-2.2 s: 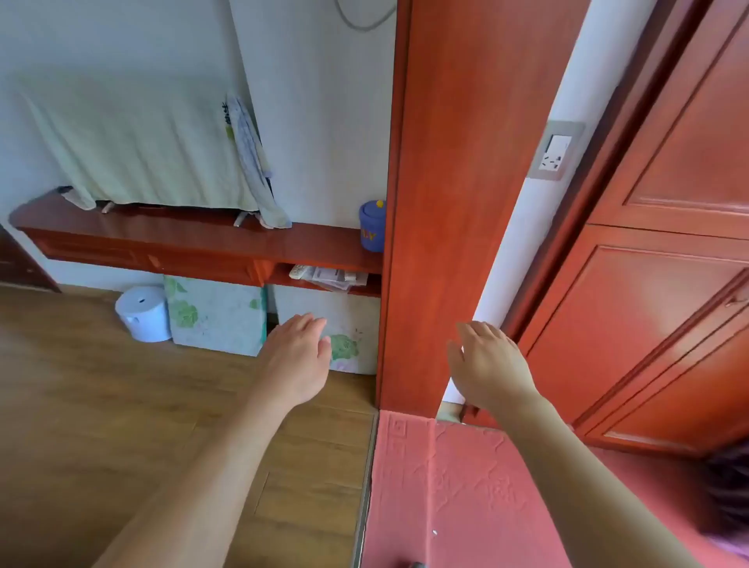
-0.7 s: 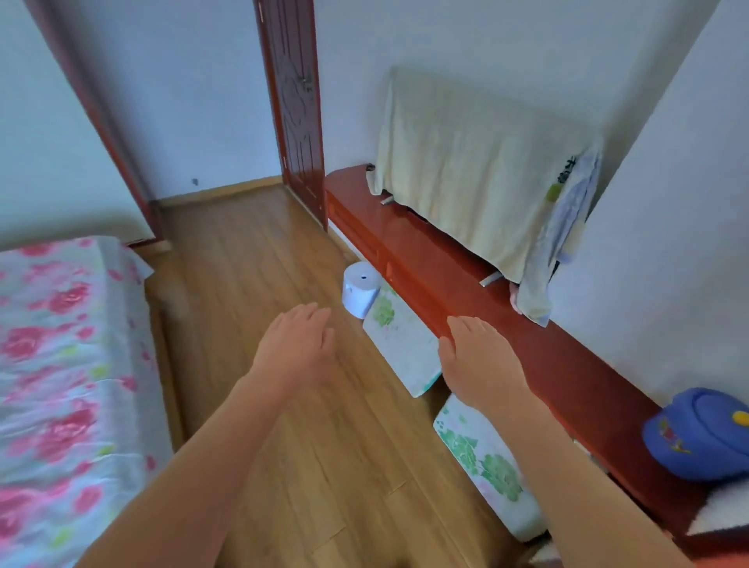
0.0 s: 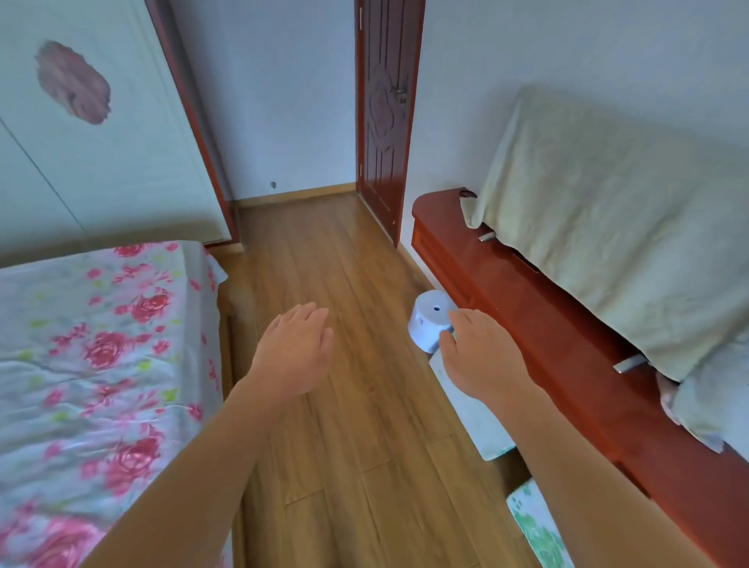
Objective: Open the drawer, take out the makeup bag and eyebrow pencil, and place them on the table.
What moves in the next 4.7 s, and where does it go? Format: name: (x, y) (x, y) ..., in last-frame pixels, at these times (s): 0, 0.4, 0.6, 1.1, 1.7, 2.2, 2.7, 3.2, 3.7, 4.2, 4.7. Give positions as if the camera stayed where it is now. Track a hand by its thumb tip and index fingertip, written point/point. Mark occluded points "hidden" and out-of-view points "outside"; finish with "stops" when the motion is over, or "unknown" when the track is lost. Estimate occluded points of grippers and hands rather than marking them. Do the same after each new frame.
left hand: (327, 324)/(328, 305) (316, 262)/(318, 250) (320, 231)/(320, 222) (325, 178)/(327, 173) (365, 147)/(371, 144) (419, 150)/(428, 148) (435, 165)/(444, 170) (427, 205)/(437, 204) (426, 254)/(424, 254) (430, 263)/(428, 261) (429, 258)/(425, 255)
right hand: (448, 330)/(452, 327) (409, 264)/(414, 268) (399, 229)/(403, 226) (394, 180)/(399, 194) (413, 168)/(418, 177) (456, 172)/(464, 179) (456, 193)/(457, 200) (446, 229)/(460, 236) (441, 271)/(450, 291) (447, 283)/(451, 303) (446, 286)/(453, 308)

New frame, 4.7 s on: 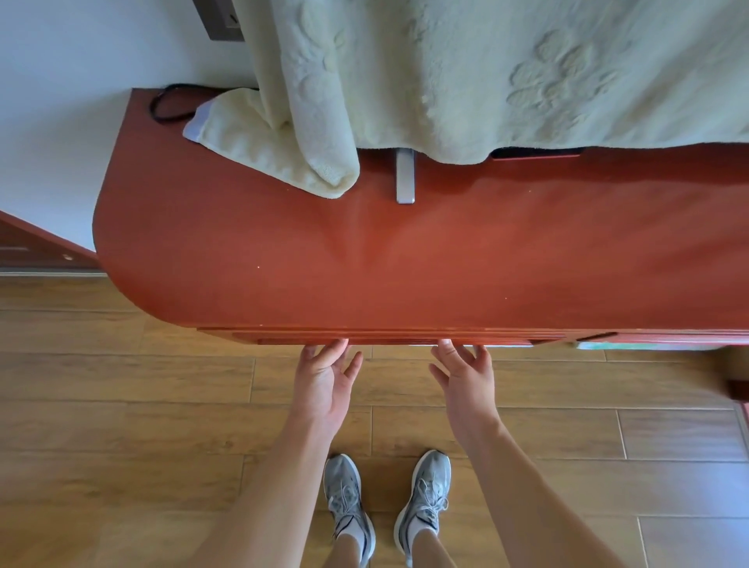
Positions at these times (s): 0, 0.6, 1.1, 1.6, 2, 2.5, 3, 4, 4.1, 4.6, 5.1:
red wooden drawer with pale interior: (392, 336) (403, 404) (404, 450) (403, 421) (403, 421) (404, 421) (402, 435) stops
cream makeup bag with snap flap: hidden (330, 359) (330, 359) (330, 359) (330, 359) (330, 359) (330, 359) (330, 359) (330, 359) (337, 395) (334, 404)
left hand: (349, 341)/(328, 340) (351, 416)/(329, 413) (349, 494)/(328, 487) (354, 513)/(326, 506) outside/(297, 504) (322, 532)/(307, 486) (315, 557)/(300, 508) (346, 392)/(304, 345) (346, 395)/(302, 342) (333, 401)/(311, 343) (328, 414)/(311, 344)
right hand: (438, 340)/(468, 338) (447, 409)/(470, 397) (454, 483)/(478, 462) (453, 494)/(485, 472) (454, 559)/(511, 506) (459, 554)/(501, 481) outside/(503, 499) (429, 316)/(452, 260) (425, 310)/(447, 258) (430, 301)/(445, 255) (430, 302)/(446, 253)

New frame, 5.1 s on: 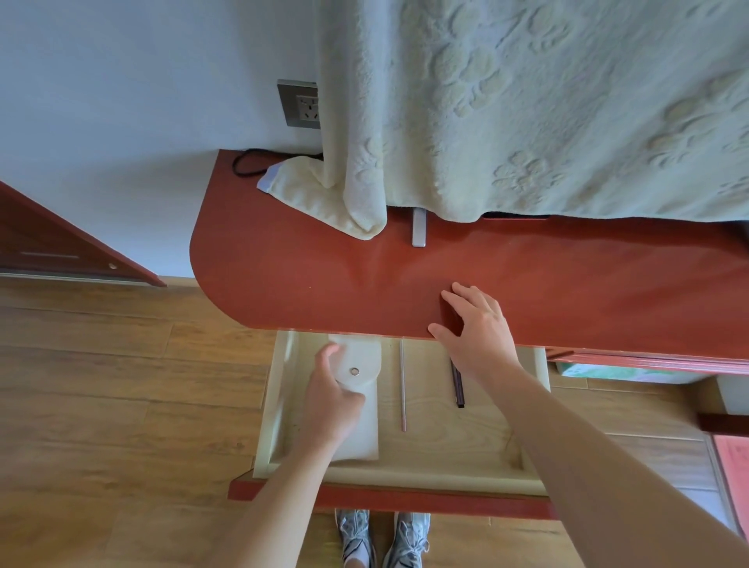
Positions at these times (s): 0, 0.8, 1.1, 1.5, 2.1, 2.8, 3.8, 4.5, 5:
cream makeup bag with snap flap: (355, 397) (349, 378) (365, 319) (372, 286) (369, 278) stops
left hand: (353, 401)/(343, 347) (355, 377)/(335, 314) (375, 319)/(354, 260) (383, 284)/(361, 233) (382, 273)/(355, 226) (377, 279)/(341, 232) (409, 378)/(393, 355) (398, 379)/(400, 347) (398, 387)/(401, 359)
right hand: (433, 320)/(447, 286) (436, 327)/(447, 285) (436, 326)/(447, 284) (436, 324)/(446, 283) (436, 326)/(447, 283) (436, 325)/(447, 285) (460, 372)/(467, 363) (454, 372)/(454, 354) (461, 380)/(458, 376)

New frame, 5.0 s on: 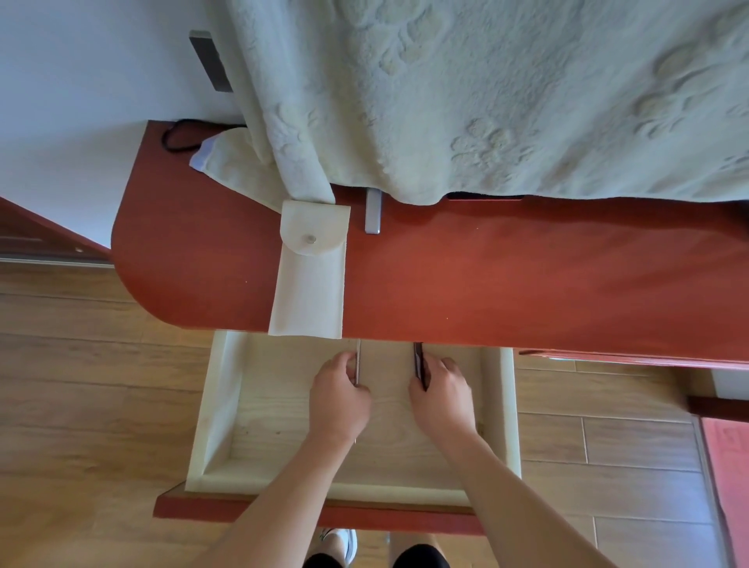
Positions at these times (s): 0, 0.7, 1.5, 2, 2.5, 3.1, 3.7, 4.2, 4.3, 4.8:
thin silver eyebrow pencil: (357, 384) (360, 394) (387, 325) (404, 285) (403, 280) (403, 279) (410, 279) stops
thick dark eyebrow pencil: (420, 370) (431, 404) (457, 321) (460, 274) (456, 269) (454, 271) (452, 278) stops
left hand: (353, 388)/(359, 357) (353, 404)/(361, 364) (383, 321)/(386, 283) (402, 276)/(402, 245) (402, 271)/(402, 239) (407, 270)/(402, 238) (406, 280)/(390, 242) (393, 340)/(370, 287) (390, 367)/(365, 307) (327, 526)/(309, 442)
right hand: (421, 380)/(420, 374) (432, 415)/(430, 386) (452, 333)/(458, 298) (458, 282)/(457, 271) (452, 274)/(456, 267) (448, 272)/(459, 262) (450, 285)/(477, 255) (437, 352)/(470, 296) (427, 380)/(460, 320) (389, 539)/(413, 470)

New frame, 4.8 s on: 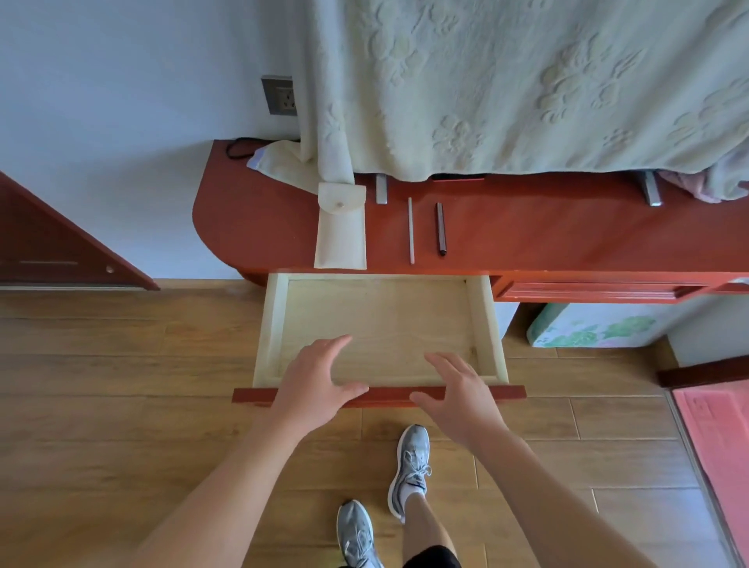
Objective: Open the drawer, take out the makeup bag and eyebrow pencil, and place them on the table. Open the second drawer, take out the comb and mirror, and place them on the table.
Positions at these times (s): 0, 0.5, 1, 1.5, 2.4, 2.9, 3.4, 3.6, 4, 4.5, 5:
red wooden drawer with pale interior: (380, 340) (380, 340) (381, 339) (381, 323) (380, 292) stops
left hand: (369, 381)/(351, 329) (353, 403)/(346, 383) (348, 398)/(346, 381) (352, 358)/(303, 284) (339, 289)/(303, 259) (334, 278)/(303, 261) (334, 280)/(305, 261) (331, 289)/(304, 259) (332, 280)/(298, 235) (342, 250)/(317, 200) (384, 284)/(358, 208)
right hand: (413, 388)/(425, 347) (413, 405)/(422, 374) (422, 398)/(418, 383) (418, 356)/(452, 294) (425, 287)/(454, 257) (437, 278)/(454, 258) (436, 278)/(453, 258) (437, 288)/(452, 260) (421, 282)/(447, 246) (443, 283)/(483, 236) (592, 306)/(621, 244)

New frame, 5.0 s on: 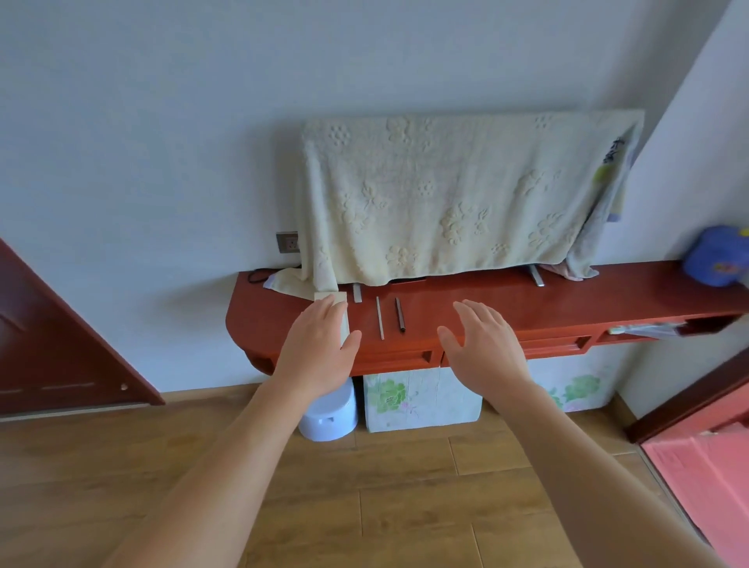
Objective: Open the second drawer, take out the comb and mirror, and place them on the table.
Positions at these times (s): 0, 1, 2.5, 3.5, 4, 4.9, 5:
left hand: (355, 326)/(342, 296) (630, 353)/(623, 324) (593, 239)/(569, 227) (528, 309)/(511, 299) (527, 352)/(504, 346) (506, 351)/(468, 368) (506, 351)/(474, 363)
right hand: (443, 325)/(458, 300) outside (643, 238)/(634, 232) (569, 305)/(563, 296) (556, 348)/(557, 347) (534, 351)/(543, 360) (533, 353)/(543, 360)

